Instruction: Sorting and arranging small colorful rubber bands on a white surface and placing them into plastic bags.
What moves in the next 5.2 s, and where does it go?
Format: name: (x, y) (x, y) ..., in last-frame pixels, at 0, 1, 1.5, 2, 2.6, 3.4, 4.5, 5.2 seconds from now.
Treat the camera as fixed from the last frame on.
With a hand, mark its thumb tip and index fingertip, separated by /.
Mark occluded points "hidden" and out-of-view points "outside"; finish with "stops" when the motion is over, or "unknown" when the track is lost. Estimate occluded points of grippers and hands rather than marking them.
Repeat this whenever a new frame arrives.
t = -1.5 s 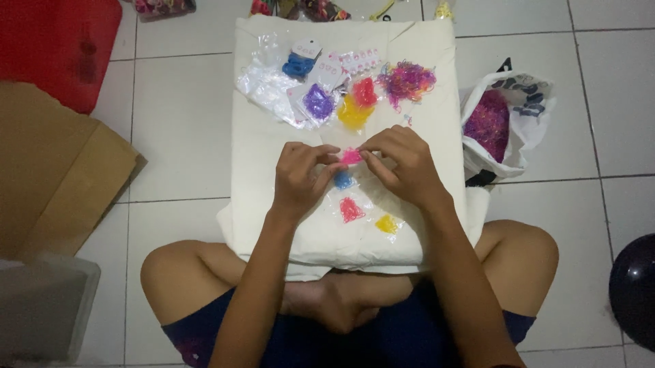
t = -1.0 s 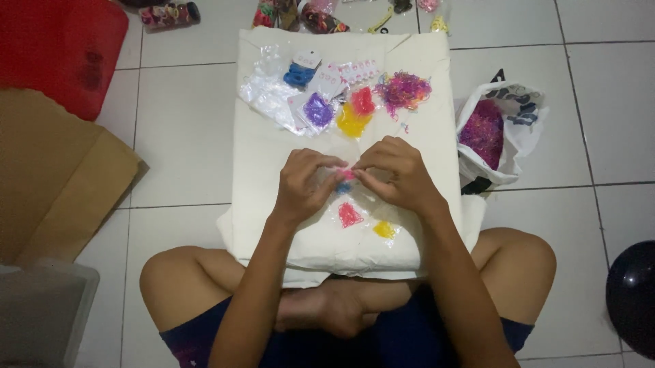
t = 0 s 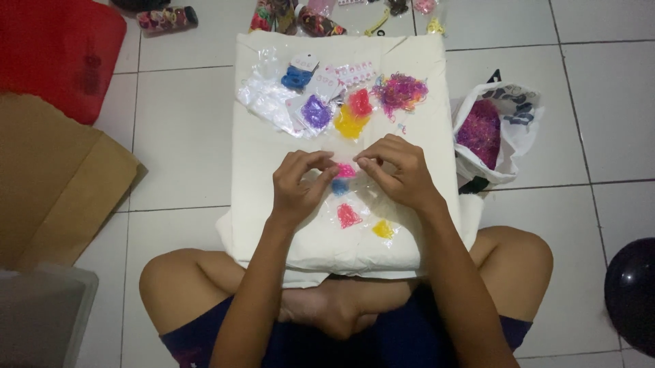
small clear bag of pink rubber bands: (345, 170) (312, 164) stops
small clear bag of red rubber bands: (349, 216) (349, 216) (349, 216) (349, 216) (338, 219) (337, 179) (338, 181) (351, 206)
left hand: (340, 166)/(333, 154) (307, 150)/(303, 140) (305, 151)/(302, 140) (287, 152)/(290, 146) (349, 218)/(337, 207) (349, 183)/(332, 165) (352, 185)/(330, 162) (371, 193)/(355, 177)
right hand: (360, 156)/(357, 159) (407, 129)/(405, 126) (414, 127)/(412, 124) (415, 126)/(412, 125) (395, 135)/(394, 134) (376, 147)/(374, 146) (429, 125)/(417, 111) (404, 133)/(403, 132)

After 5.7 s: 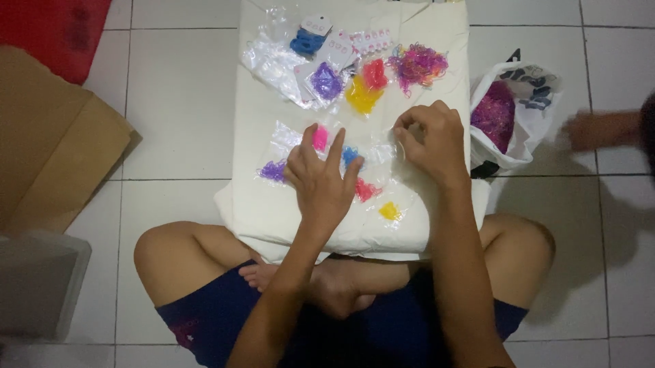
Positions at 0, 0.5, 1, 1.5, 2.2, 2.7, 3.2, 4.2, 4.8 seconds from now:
right hand: (400, 127)/(401, 127) (398, 137)/(395, 133) (396, 130)/(392, 127) (394, 127)/(392, 127) (390, 125)/(388, 126) (388, 128)/(386, 130) (392, 124)/(387, 128) (385, 119)/(379, 121) (375, 133)/(374, 126)

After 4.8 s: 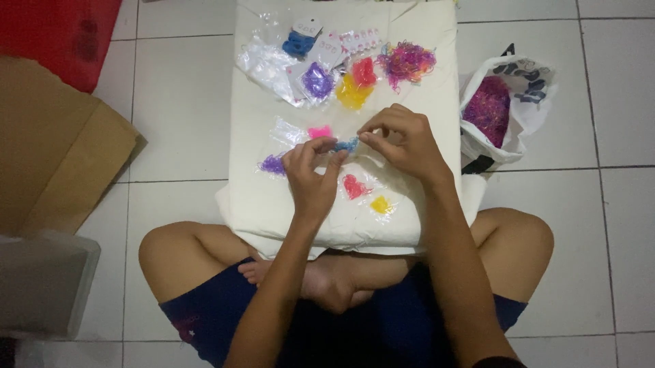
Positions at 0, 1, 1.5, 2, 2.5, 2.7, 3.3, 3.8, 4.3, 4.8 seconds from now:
small clear bag of blue rubber bands: (346, 145) (349, 156) (350, 157) (354, 150) (355, 155) (341, 155) stops
left hand: (346, 150)/(333, 144) (348, 152)/(343, 136) (350, 152)/(345, 141) (350, 151)/(343, 146) (357, 157)/(350, 150) (346, 152)/(339, 147) (355, 153)/(341, 136) (354, 154)/(339, 133) (353, 156)/(342, 132) (356, 159)/(344, 134)
right hand: (364, 132)/(363, 125) (400, 119)/(400, 117) (385, 124)/(377, 125) (365, 143)/(371, 144) (363, 150)/(364, 148) (393, 123)/(389, 116) (412, 98)/(412, 93) (411, 95)/(411, 87) (402, 88)/(397, 91) (371, 121)/(369, 123)

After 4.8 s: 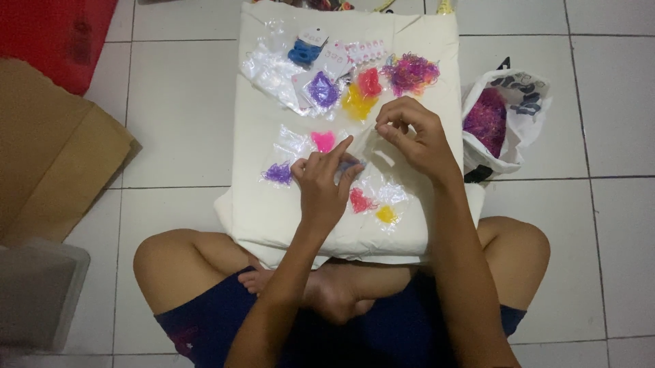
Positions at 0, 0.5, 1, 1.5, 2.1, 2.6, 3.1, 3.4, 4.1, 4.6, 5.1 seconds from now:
small clear bag of red rubber bands: (360, 200) (360, 200) (360, 200) (360, 195) (365, 204) (334, 161) (339, 160) (339, 160) (345, 160) (346, 158) (357, 159)
left hand: (363, 164)/(351, 139) (356, 158)/(348, 137) (303, 156)/(294, 146) (372, 196)/(360, 174) (375, 198)/(367, 184) (350, 156)/(332, 138) (353, 158)/(337, 140) (349, 158)/(335, 141) (355, 163)/(338, 138) (361, 170)/(343, 139) (361, 173)/(350, 142)
right hand: (379, 127)/(377, 128) (418, 110)/(413, 98) (406, 104)/(402, 107) (405, 106)/(402, 108) (402, 107)/(400, 108) (381, 126)/(379, 126) (378, 130)/(375, 131) (380, 131)/(377, 133) (375, 136)/(374, 116) (365, 148)/(366, 147) (369, 141)/(367, 142)

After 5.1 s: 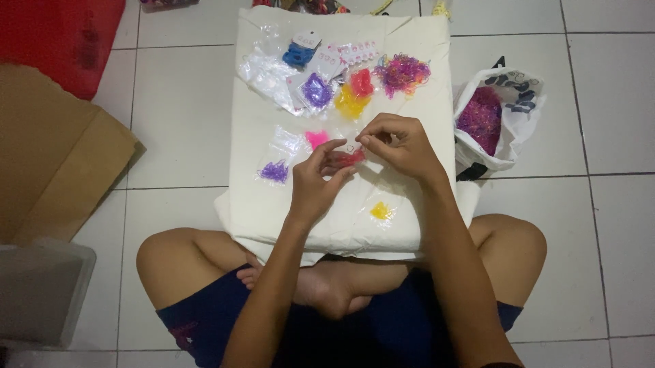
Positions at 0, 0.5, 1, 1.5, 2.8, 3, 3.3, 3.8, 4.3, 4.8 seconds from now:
small clear bag of yellow rubber bands: (381, 211) (381, 211) (381, 211) (381, 211) (381, 211) (376, 198) (371, 190) (366, 187) (363, 183) (361, 169)
left hand: (356, 171)/(345, 141) (350, 166)/(337, 140) (342, 157)/(342, 147) (325, 153)/(334, 146) (390, 208)/(376, 172) (383, 201)/(371, 181) (372, 181)/(367, 180) (370, 175)/(366, 175) (362, 171)/(359, 171) (351, 167)/(351, 164)
right hand: (362, 140)/(361, 141) (362, 145)/(359, 140) (361, 152)/(359, 151) (408, 104)/(413, 95) (415, 116)/(409, 118) (410, 120)/(407, 122) (402, 149)/(399, 150) (399, 151)/(398, 152) (401, 156)/(396, 139) (375, 164)/(368, 165)

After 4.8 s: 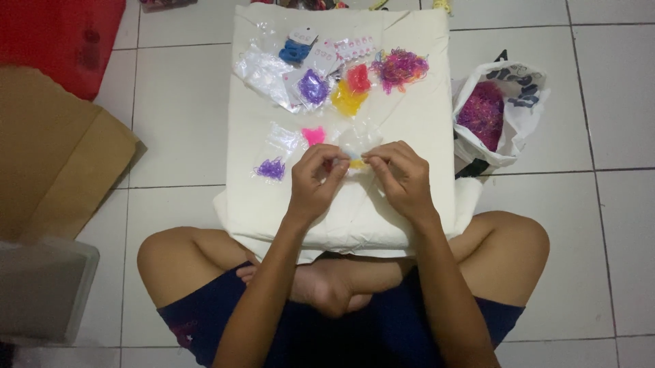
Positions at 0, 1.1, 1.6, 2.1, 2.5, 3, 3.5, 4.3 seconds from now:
small clear bag of yellow rubber bands: (356, 163) (350, 188) (350, 191) (351, 187) (353, 188) (355, 189) (353, 187) (345, 177)
left hand: (347, 161)/(348, 158) (359, 170)/(355, 151) (358, 172)/(355, 151) (358, 171)/(355, 156) (361, 173)/(360, 159) stops
right hand: (371, 157)/(364, 159) (399, 109)/(397, 109) (397, 110)/(396, 107) (388, 142)/(389, 138) (388, 157)/(389, 152) (384, 159)/(384, 156) (383, 159)/(383, 151) (373, 161)/(373, 159)

